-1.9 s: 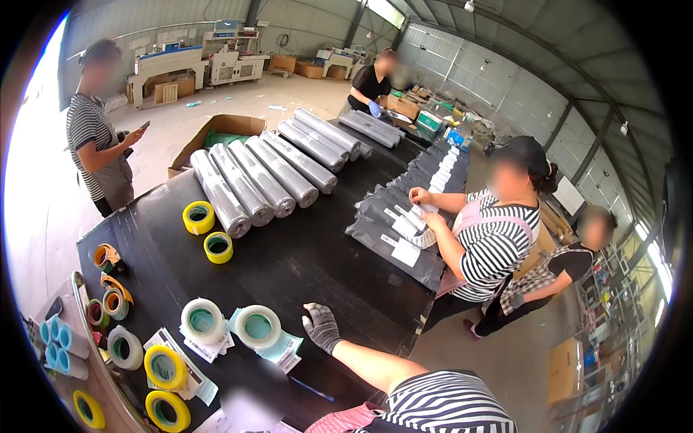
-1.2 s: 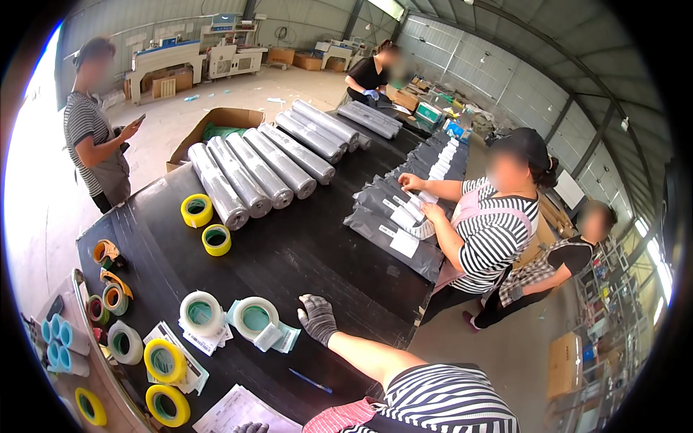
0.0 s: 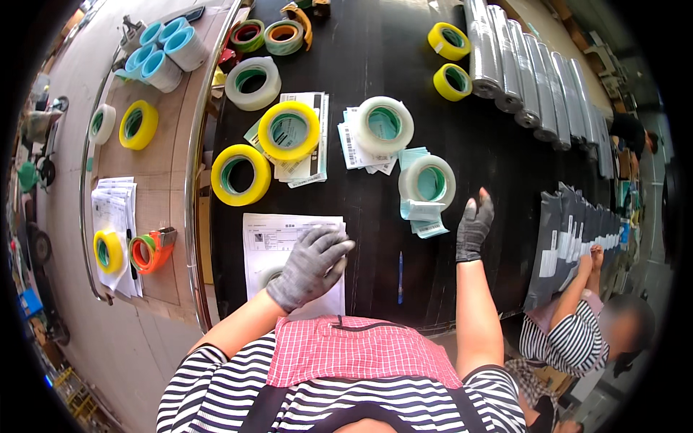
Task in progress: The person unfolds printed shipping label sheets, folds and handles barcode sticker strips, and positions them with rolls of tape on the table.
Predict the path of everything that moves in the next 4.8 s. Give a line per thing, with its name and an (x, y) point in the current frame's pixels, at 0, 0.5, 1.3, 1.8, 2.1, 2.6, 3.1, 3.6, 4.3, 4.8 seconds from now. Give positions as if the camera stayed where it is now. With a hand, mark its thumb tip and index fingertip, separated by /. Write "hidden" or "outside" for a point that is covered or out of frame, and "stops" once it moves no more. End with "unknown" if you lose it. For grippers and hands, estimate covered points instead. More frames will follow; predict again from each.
clear tape roll: (383, 124) (388, 125) (403, 121) (410, 117) (413, 114) (428, 119) (420, 123) (392, 143) stops
strip of three printed shipping labels: hidden hidden hidden hidden (354, 119) (354, 119) (354, 119) (354, 119) (341, 115) (343, 96)
left hand: (349, 257)/(358, 239) (380, 194)/(375, 163) (385, 192)/(383, 163) (389, 192)/(387, 165) (380, 197)/(378, 168) (379, 196)/(378, 168) (383, 198)/(382, 173) (381, 188)/(390, 156) (386, 193)/(396, 162) (385, 192)/(394, 163)
right hand: (469, 201)/(480, 191) (401, 124)/(415, 114) (423, 118)/(427, 114) (426, 116)/(430, 114) (429, 115)/(432, 116) (444, 118)/(451, 120) (436, 118)/(440, 114) (410, 115)/(414, 110) (364, 117)/(365, 110) (368, 88)/(369, 87)

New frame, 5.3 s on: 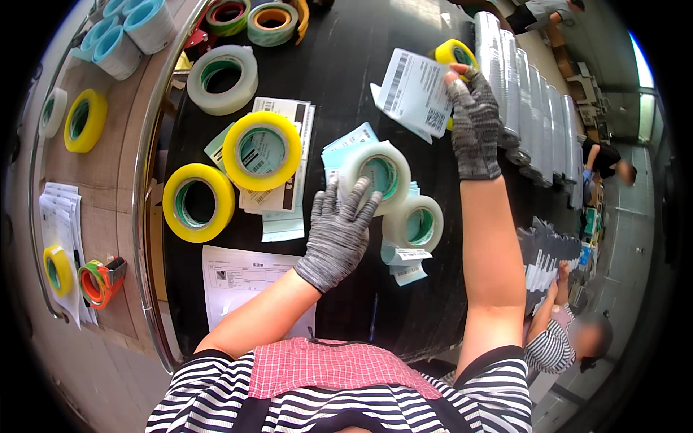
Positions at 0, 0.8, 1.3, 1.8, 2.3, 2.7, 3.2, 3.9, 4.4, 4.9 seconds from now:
strip of three printed shipping labels: (414, 94) outside outside outside outside outside outside outside outside outside
left hand: (358, 228)/(376, 194) (354, 346)/(357, 320) (319, 394)/(322, 370) (289, 406)/(294, 376) (284, 410)/(280, 379) (283, 406)/(281, 383) (286, 412)/(286, 392) (273, 399)/(269, 367) (227, 378)/(238, 352) (212, 350)/(218, 331)
right hand: (450, 75)/(450, 70) (434, 298)/(437, 261) (385, 377)/(420, 325) (373, 407)/(374, 368) (416, 385)/(417, 373) (430, 377)/(432, 369) (445, 369)/(449, 358) (458, 382)/(467, 372) (455, 377)/(461, 370) (453, 384)/(450, 372)

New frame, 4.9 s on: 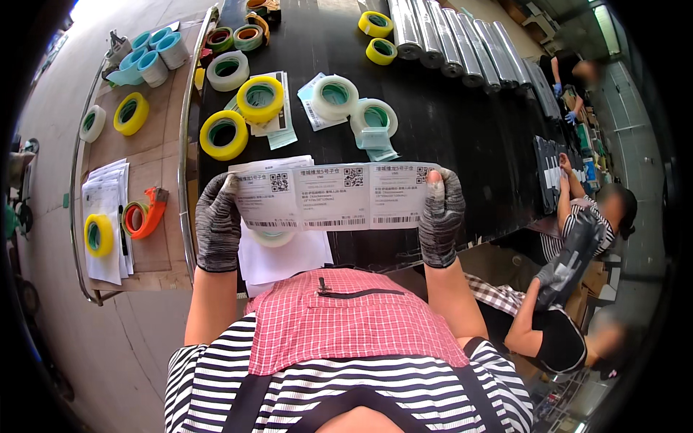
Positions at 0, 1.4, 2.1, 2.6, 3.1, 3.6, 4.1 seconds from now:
strip of three printed shipping labels: (332, 196) (280, 202) (296, 195) (301, 192) stops
left hand: (235, 182)/(240, 174) (216, 182)/(221, 178) (214, 181)/(220, 178) (217, 182)/(220, 179) (210, 184)/(215, 180) (204, 185)/(208, 182) (201, 186)/(204, 182)
right hand: (433, 176)/(428, 175) (369, 205)/(365, 193) (372, 198)/(368, 196) (400, 185)/(400, 184) (403, 188)/(408, 186) (404, 196)/(408, 188) (400, 195)/(406, 190)

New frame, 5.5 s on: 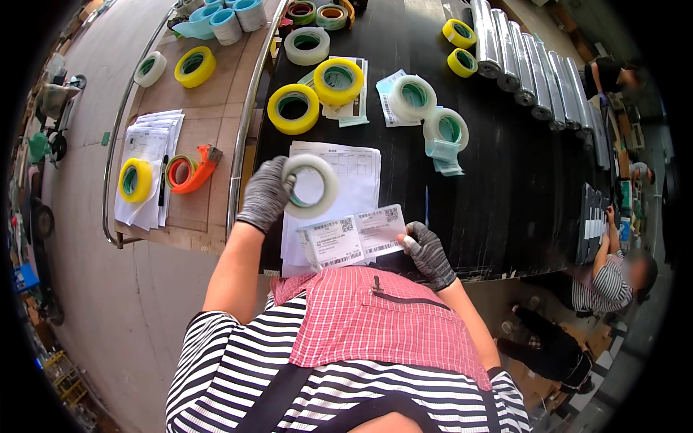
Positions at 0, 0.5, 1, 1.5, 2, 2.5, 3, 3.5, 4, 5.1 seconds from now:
clear tape roll: (307, 186) (317, 211) (332, 224) (331, 222) (344, 217) (336, 222) (328, 221) (320, 232) (327, 234) (333, 232)
strip of three printed shipping labels: (338, 241) (338, 215) (341, 215) (344, 217) (344, 217) (344, 217) (344, 217) (333, 217) stops
left hand: (297, 184)/(291, 168) (295, 195)/(289, 173) (316, 214)/(310, 193) (313, 219)/(307, 194) (325, 245)/(320, 219) (383, 271)/(373, 251) (346, 242)/(335, 224) (340, 252)/(329, 238) (348, 253)/(338, 233) (367, 252)/(372, 240)
right hand: (401, 238)/(403, 238) (391, 225)/(395, 227) (393, 231)/(399, 239) (421, 222)/(430, 223) (416, 225)/(425, 226) (415, 225)/(425, 224) (414, 225)/(418, 222) (390, 245)/(378, 234) (401, 229)/(394, 217) (502, 352)/(487, 356)

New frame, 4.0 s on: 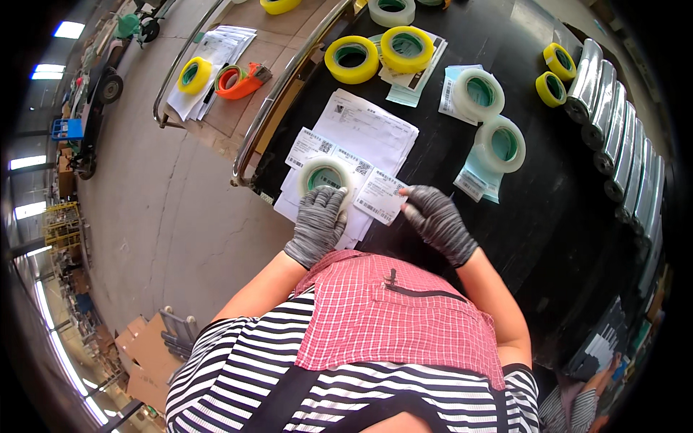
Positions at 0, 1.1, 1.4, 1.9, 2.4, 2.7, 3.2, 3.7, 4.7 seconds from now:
clear tape roll: (326, 183) (333, 183) (326, 184) (325, 182) (326, 185) (316, 194) stops
left hand: (340, 213)/(339, 189) (357, 221)/(367, 212) (358, 221)/(367, 213) (344, 208)/(352, 195) (316, 189)/(299, 166) (305, 198)/(293, 176) (311, 202)/(300, 183) (281, 187)/(279, 177) (286, 177)/(275, 159)
right hand: (401, 216)/(399, 200) (364, 400)/(339, 388) (369, 405)/(347, 391) (396, 422)/(376, 408) (388, 220)/(377, 200) (390, 220)/(381, 202) (393, 226)/(383, 202) (461, 217)/(463, 201) (474, 240)/(490, 224)

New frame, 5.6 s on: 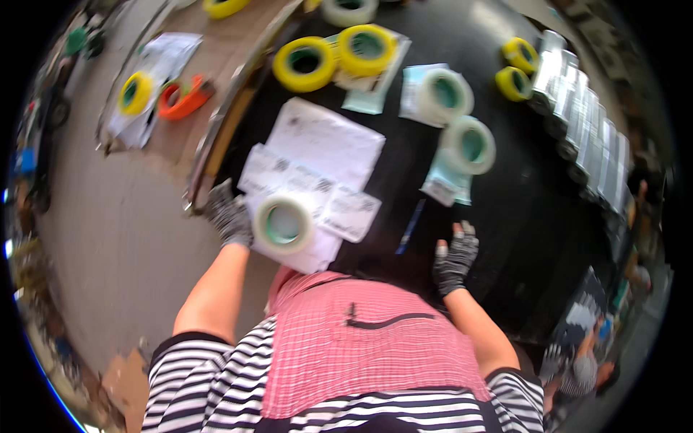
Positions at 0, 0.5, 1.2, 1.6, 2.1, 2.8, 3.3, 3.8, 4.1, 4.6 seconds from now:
clear tape roll: (469, 146) (469, 146) (469, 146) (469, 146) (469, 146) (469, 146) (469, 146) (487, 207) (480, 240) (478, 239)
light blue barcode sticker strips: (448, 180) (448, 180) (448, 180) (448, 180) (448, 180) (448, 180) (448, 180) (448, 180) (448, 180) (453, 161)
left hand: (240, 198)/(228, 180) (226, 192)/(216, 176) (224, 190)/(216, 175) (225, 187)/(216, 172) (224, 179)/(213, 160) (346, 240)/(345, 216) (416, 183)/(438, 169) (414, 190)/(431, 179) stops
right hand: (442, 244)/(458, 226) (431, 241)/(449, 224) (430, 239)/(447, 222) (429, 237)/(447, 221) (428, 232)/(445, 214) (455, 261)/(458, 249) (475, 160)/(489, 145) (494, 204)/(494, 188) (487, 228)/(488, 212) (466, 139)/(470, 129)

